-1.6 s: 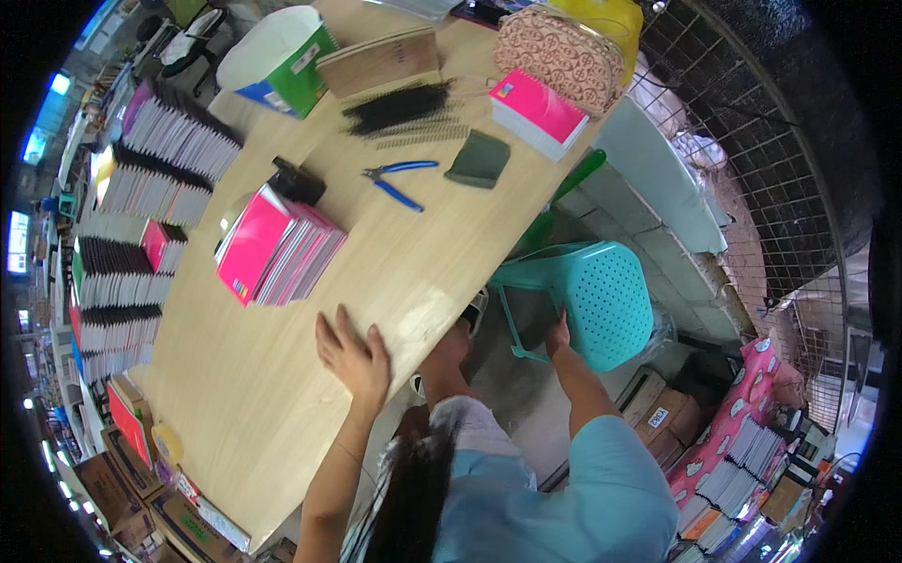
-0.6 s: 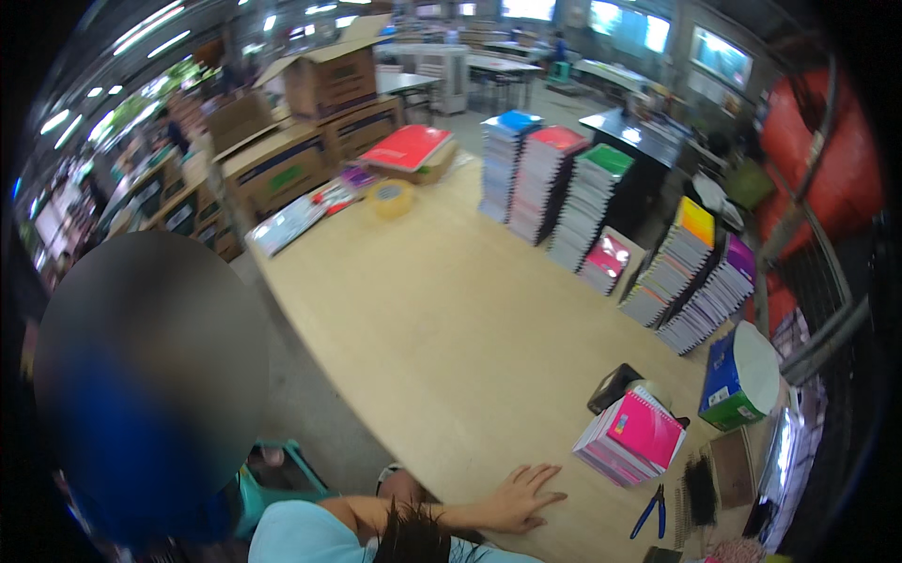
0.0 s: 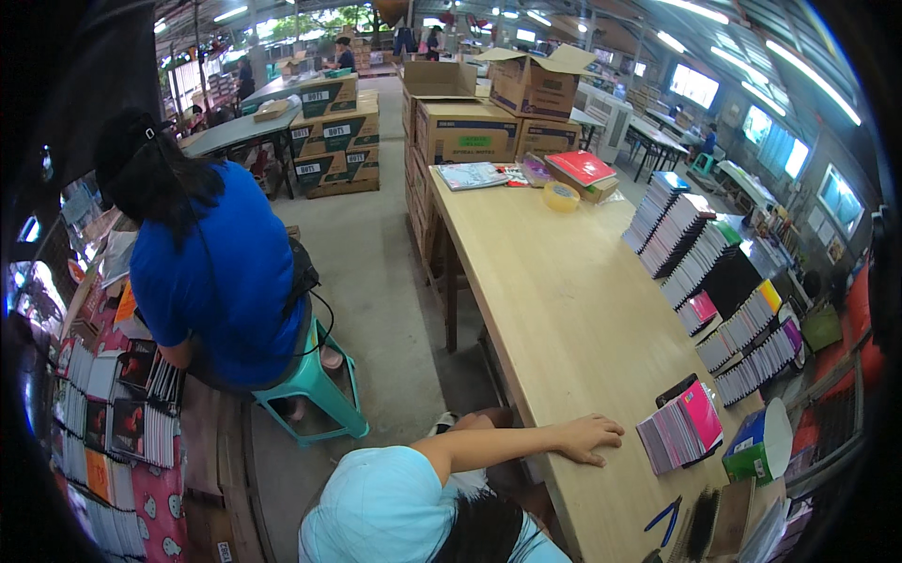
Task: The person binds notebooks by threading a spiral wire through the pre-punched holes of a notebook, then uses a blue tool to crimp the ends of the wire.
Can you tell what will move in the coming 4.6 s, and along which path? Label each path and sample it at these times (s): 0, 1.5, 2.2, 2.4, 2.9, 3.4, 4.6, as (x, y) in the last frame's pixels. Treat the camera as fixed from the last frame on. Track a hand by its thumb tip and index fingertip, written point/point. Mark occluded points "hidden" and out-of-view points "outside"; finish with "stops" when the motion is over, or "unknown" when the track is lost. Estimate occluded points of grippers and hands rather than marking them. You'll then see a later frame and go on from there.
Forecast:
short stack of unbound pink notebooks: outside outside outside outside outside (642, 480) (684, 451)
left hand: (599, 466)/(618, 445) (602, 307)/(626, 237) (649, 487)/(663, 466) outside outside (624, 465)/(621, 454) (650, 412)/(652, 403)
right hand: (520, 500)/(532, 468) (655, 492)/(661, 487) outside outside outside (647, 492)/(650, 486) (648, 539)/(689, 540)

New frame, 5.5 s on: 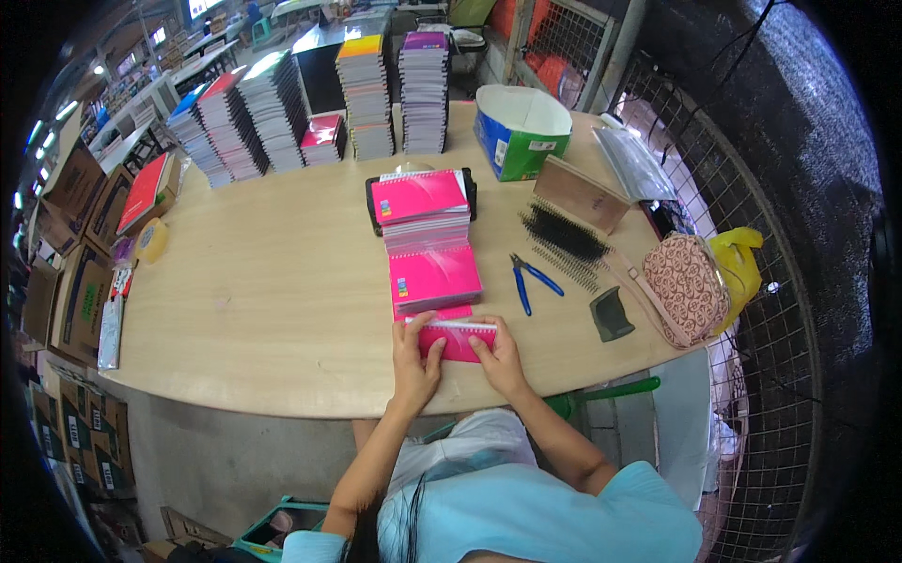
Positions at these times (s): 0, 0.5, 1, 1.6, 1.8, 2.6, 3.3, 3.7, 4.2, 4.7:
dark green rubber pad: (610, 314) (610, 314) (610, 314) (610, 314) (610, 314) (610, 314) (533, 346) (517, 351) (501, 332) (491, 351)
small pink notebook: (457, 341) (461, 348) (457, 347) (457, 347) (457, 348) (451, 352) (465, 357) (467, 358) stops
black spiral wire: hidden (570, 269) (523, 332) (521, 340) (519, 344) (519, 349) (539, 378) (533, 367) (524, 362) (502, 373)
left hand: (440, 340)/(431, 318) (459, 352)/(445, 338) (466, 350)/(439, 337) (468, 350)/(440, 338) (468, 350)/(439, 338) (463, 356)/(435, 346) (480, 368)/(446, 342) (480, 365)/(444, 341) (487, 361)/(451, 336) (444, 350)/(439, 333)
right hand: (470, 338)/(474, 322) (550, 253)/(552, 246) (516, 338)/(511, 329) (510, 351)/(509, 342) (509, 347)/(508, 338) (545, 318)/(554, 310) (544, 361)/(509, 347) (515, 356)/(497, 341) (506, 345)/(489, 336) (501, 349)/(477, 341)

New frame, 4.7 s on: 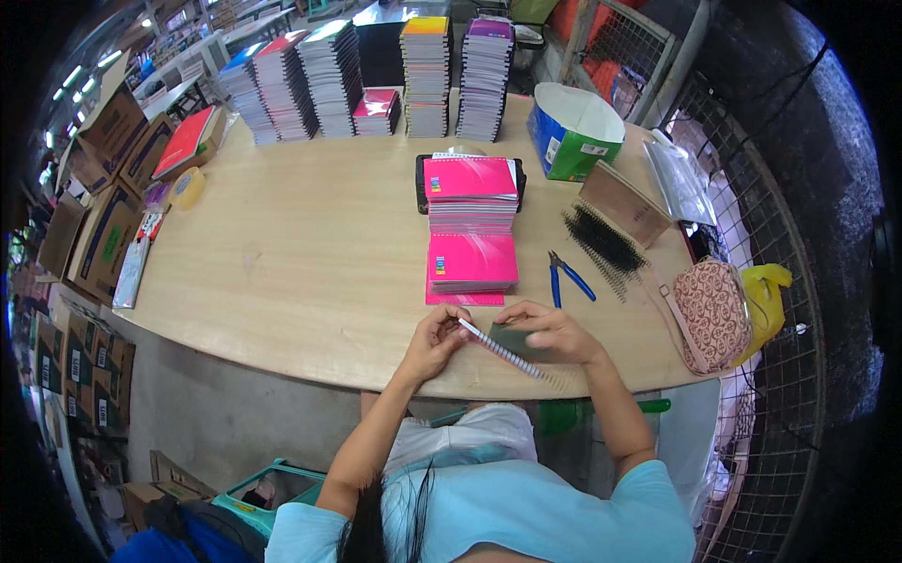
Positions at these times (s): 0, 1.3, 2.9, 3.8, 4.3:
blue-handled pliers: (564, 274) (574, 270) (535, 301) (588, 325) (588, 325)
dark green rubber pad: (519, 342) (511, 333) (511, 333) (544, 318) (552, 316)
small pink notebook: (498, 349) (493, 356) (387, 326) (281, 341) (281, 341)
black spiral wire: (524, 366) (505, 338) (363, 303) (264, 332) (264, 332)
left hand: (471, 335)/(468, 318) (466, 333)/(441, 285) (346, 341)/(336, 320) (442, 250)/(425, 245) (403, 337)/(412, 304)
right hand: (528, 342)/(505, 331) (572, 285)/(582, 267) (537, 316)/(541, 282) (546, 338)/(550, 309) (595, 266)/(606, 258)

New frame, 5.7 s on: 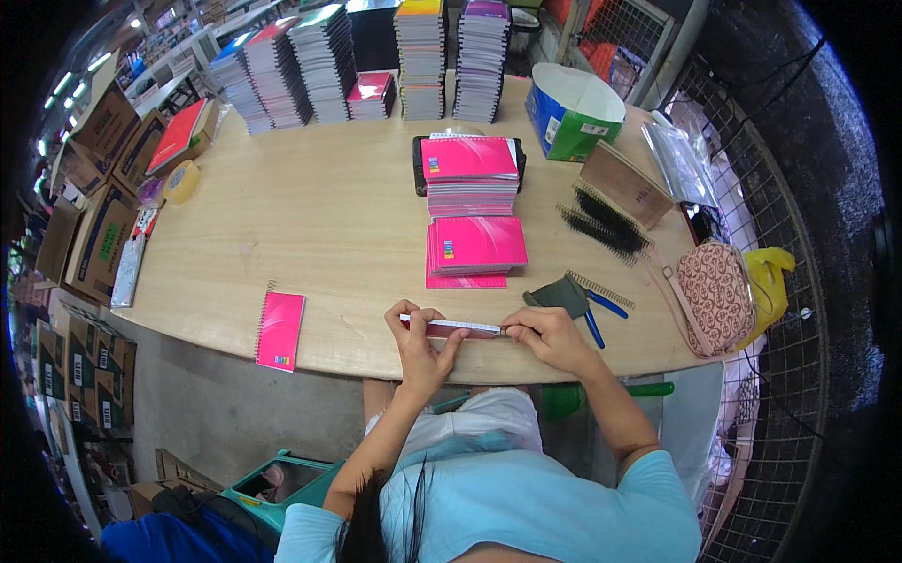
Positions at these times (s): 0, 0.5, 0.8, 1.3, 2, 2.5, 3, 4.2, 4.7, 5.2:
blue-handled pliers: (595, 307) (595, 307) (595, 307) (595, 307) (595, 307) (595, 307) (595, 307) (585, 301) (570, 297) (477, 303)
dark green rubber pad: (557, 297) (557, 297) (557, 297) (557, 297) (546, 296) (525, 306) (514, 334) (481, 314) stops
small pink notebook: (452, 328) (453, 327) (455, 328) (458, 331) (462, 335) (473, 335) (488, 341) (475, 351) (479, 355) (470, 366)
black spiral wire: (507, 331) (508, 329) (508, 330) (510, 333) (542, 349) (529, 357) (532, 363) (487, 337) (493, 336) (487, 348)
left hand: (467, 332)/(435, 316) (466, 330)/(438, 315) (467, 332)/(439, 316) (471, 337)/(443, 320) (482, 347)/(450, 324) (488, 346)/(456, 321) (497, 352)/(465, 320) (446, 324)/(429, 283) (450, 329)/(421, 282) (445, 334)/(414, 284)
right hand: (506, 338)/(504, 324) (514, 330)/(508, 320) (513, 335)/(507, 324) (496, 339)/(499, 323) (538, 319)/(561, 283) (524, 332)/(506, 317) (512, 325)/(506, 309) (568, 319)/(597, 290) (562, 314)/(572, 280) (492, 316)/(475, 304)

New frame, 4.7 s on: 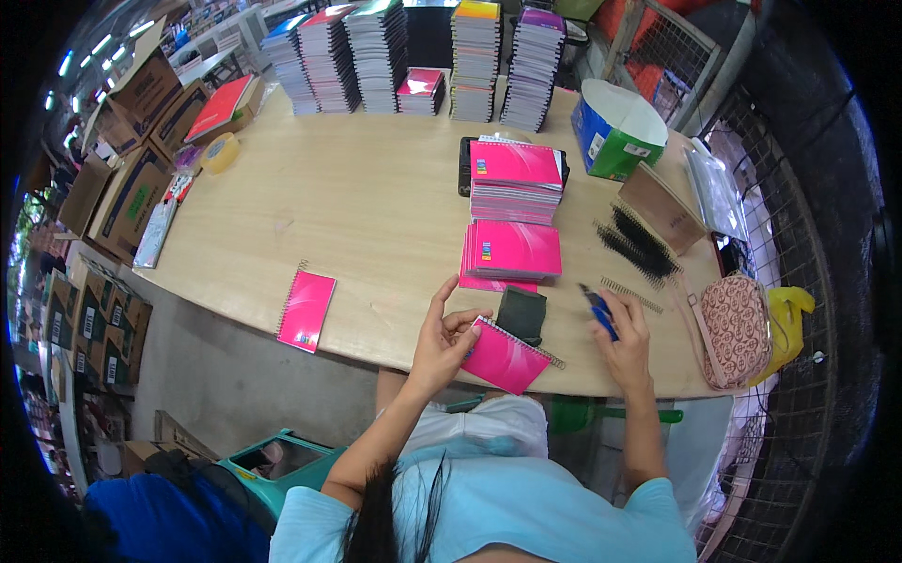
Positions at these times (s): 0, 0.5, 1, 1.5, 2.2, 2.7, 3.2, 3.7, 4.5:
blue-handled pliers: (600, 311) (513, 314) (494, 336) (585, 318) (597, 329) (597, 328) (626, 320) stops
dark green rubber pad: (521, 314) (521, 314) (521, 314) (521, 314) (521, 314) (521, 314) (552, 310) stops
small pink notebook: (505, 358) (494, 368) (492, 359) (300, 308) (342, 281) (322, 282) stops
black spiral wire: (520, 341) (513, 352) (510, 343) (281, 307) (321, 281) (303, 278) (344, 298) stops
black spiral wire: (631, 294) (631, 294) (631, 294) (631, 294) (631, 294) (631, 294) (631, 294) (635, 271) (571, 335)
left hand: (478, 329)/(454, 279) (473, 333)/(448, 280) (469, 328)/(450, 284) (332, 281)/(337, 281) (362, 304)/(341, 275) (352, 304)/(341, 273) (488, 237)/(465, 239) (436, 325)/(466, 297) (475, 332)/(473, 321)
right hand: (588, 328)/(601, 296) (524, 321)/(509, 307) (522, 336)/(517, 309) (595, 323)/(600, 299) (606, 335)/(619, 316) (605, 335)/(620, 314) (538, 346)/(542, 319) (623, 280)/(622, 269) (542, 343)/(535, 333)

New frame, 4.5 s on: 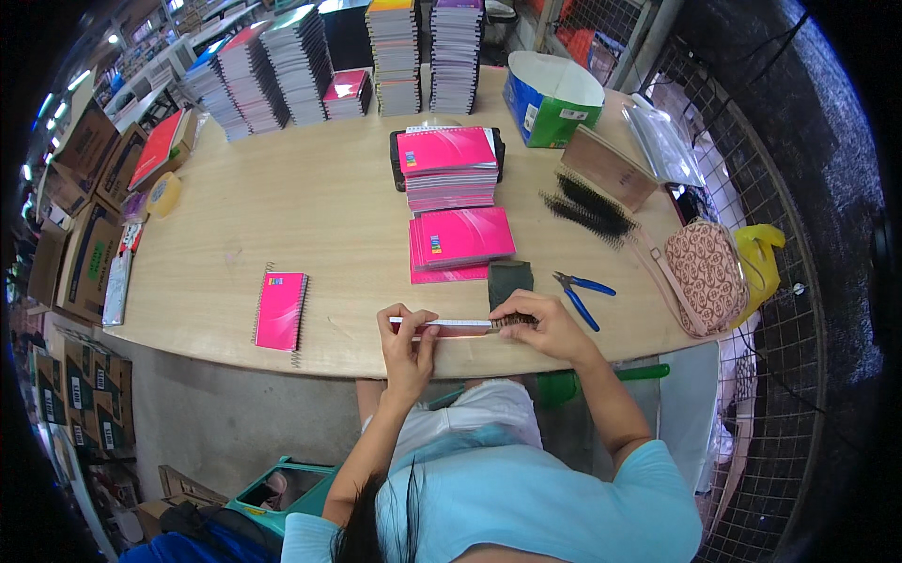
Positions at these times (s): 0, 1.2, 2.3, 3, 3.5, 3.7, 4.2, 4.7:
blue-handled pliers: (578, 293) (578, 293) (578, 293) (578, 293) (571, 291) (587, 279) (471, 298) (508, 293)
dark green rubber pad: (510, 281) (512, 290) (502, 306) (474, 313) (482, 312) stops
small pink notebook: (444, 328) (450, 333) (477, 334) (476, 342) (459, 344) (460, 346) (461, 355) (389, 309)
black spiral wire: (513, 321) (535, 338) (525, 347) (491, 341) (471, 321) (475, 327) (476, 336) (368, 282)
left hand: (436, 326)/(432, 316) (461, 339)/(440, 322) (485, 343)/(449, 313) (437, 321)/(432, 306) (430, 326)/(413, 280) (432, 324)/(417, 282) (436, 330)/(417, 285) (350, 322)/(335, 294)
right hand: (506, 326)/(496, 317) (518, 314)/(514, 292) (515, 317)/(496, 306) (488, 301)/(474, 304) (570, 304)/(584, 271) (576, 294)/(588, 267) (483, 311)/(467, 287) (516, 302)/(516, 269)

